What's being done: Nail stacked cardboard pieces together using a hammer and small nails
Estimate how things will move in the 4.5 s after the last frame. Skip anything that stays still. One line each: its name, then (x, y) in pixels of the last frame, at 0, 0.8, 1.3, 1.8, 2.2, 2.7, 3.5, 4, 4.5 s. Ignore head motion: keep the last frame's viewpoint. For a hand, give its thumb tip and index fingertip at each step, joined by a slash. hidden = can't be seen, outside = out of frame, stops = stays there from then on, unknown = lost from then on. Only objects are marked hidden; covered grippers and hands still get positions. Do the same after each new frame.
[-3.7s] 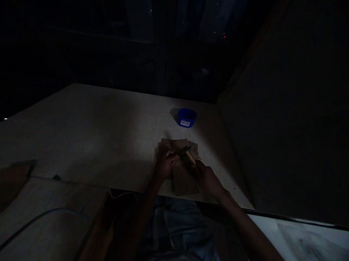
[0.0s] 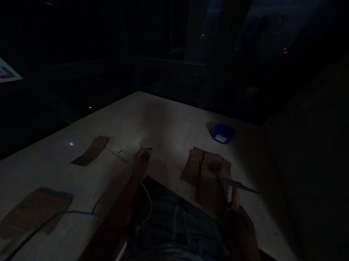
wooden-handled hammer: (236, 200) (241, 209) (242, 206) (240, 199) (230, 179) (229, 176) (230, 177) (224, 176) (216, 175)
small nail: (149, 149) (205, 164) (205, 164) (206, 165) (206, 164) hidden hidden hidden hidden
left hand: (150, 151)/(151, 151) (205, 165)/(206, 165) (204, 165)/(206, 165) (205, 167)/(206, 167) (205, 167)/(205, 167) (205, 168)/(206, 167) (206, 168)/(206, 168) (204, 168)/(205, 168) (203, 169)/(205, 170)
right hand: (231, 207)/(226, 211) (238, 216)/(231, 221) (240, 213)/(232, 219) (237, 204)/(230, 209) (228, 184)/(221, 186) (227, 181)/(221, 181) (228, 182)/(222, 182) (221, 181)/(216, 180) (217, 181)/(213, 178)

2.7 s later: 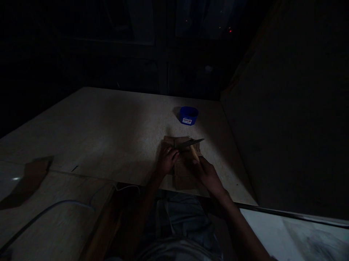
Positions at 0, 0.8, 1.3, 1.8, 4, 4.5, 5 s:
wooden-handled hammer: (196, 155) (197, 155) (192, 157) (186, 157) (206, 169) stops
small nail: hidden hidden hidden hidden (83, 165) (122, 150) (171, 152)
left hand: (178, 154)/(179, 152) (178, 154)/(179, 153) (176, 154)/(178, 154) (176, 155)/(178, 155) (82, 167)/(86, 167) (121, 152)/(125, 152) (171, 153)/(171, 152)
right hand: (194, 161)/(191, 161) (195, 161)/(192, 162) (190, 161)/(188, 162) (188, 163)/(185, 161) (202, 175)/(201, 177) (204, 177)/(204, 182) (205, 176)/(203, 182)

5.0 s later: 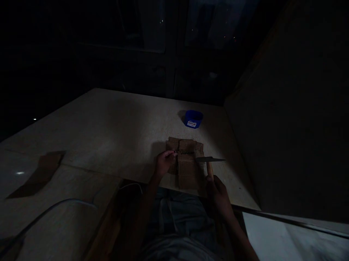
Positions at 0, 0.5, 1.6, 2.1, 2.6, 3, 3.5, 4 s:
wooden-handled hammer: (210, 172) (202, 172) (202, 173) (205, 162) (194, 156) (192, 158) (191, 156) (196, 157)
right hand: (209, 177)/(206, 183) (201, 177)/(197, 180) (201, 176)/(198, 181) (203, 167)/(200, 172) (193, 162)/(191, 164) (191, 163)/(189, 164) (190, 162)/(188, 161) (194, 162)/(192, 165)

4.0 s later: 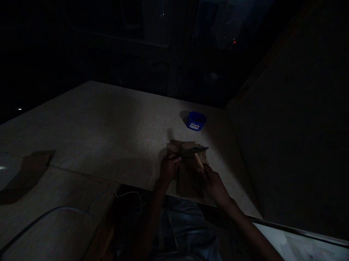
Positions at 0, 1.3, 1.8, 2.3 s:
wooden-handled hammer: (200, 163) (224, 190) (233, 197) (252, 210)
narrow cardboard stack with nails: (190, 174) (192, 172) (198, 170) (220, 174)
left hand: (180, 160)/(182, 159) (186, 176)/(178, 164) (190, 170)/(188, 159) (212, 171)/(213, 163)
right hand: (199, 169)/(196, 170) (221, 195)/(216, 197) (231, 202)/(224, 202) (250, 216)/(240, 219)

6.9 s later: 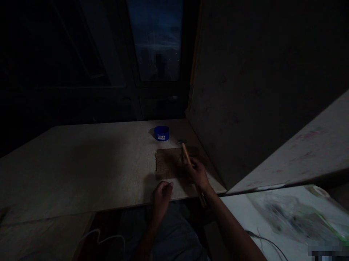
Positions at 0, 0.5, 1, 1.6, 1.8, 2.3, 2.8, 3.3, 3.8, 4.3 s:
wooden-handled hammer: hidden (205, 164) (203, 164) (186, 161) (167, 160) (105, 183) (81, 198) (81, 197) (79, 200) (76, 204)
narrow cardboard stack with nails: (188, 165) hidden hidden (174, 170) (153, 177) (65, 226) (40, 245) stops

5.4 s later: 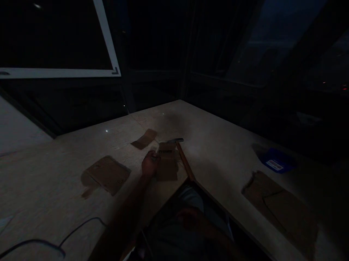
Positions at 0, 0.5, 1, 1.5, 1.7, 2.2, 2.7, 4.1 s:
right hand: (180, 217)/(176, 217) (168, 154)/(167, 148) (169, 153)/(166, 155) (175, 144)/(173, 144) (180, 143)/(179, 145) (183, 144)/(180, 144) (172, 153)/(168, 155) (182, 143)/(179, 143)

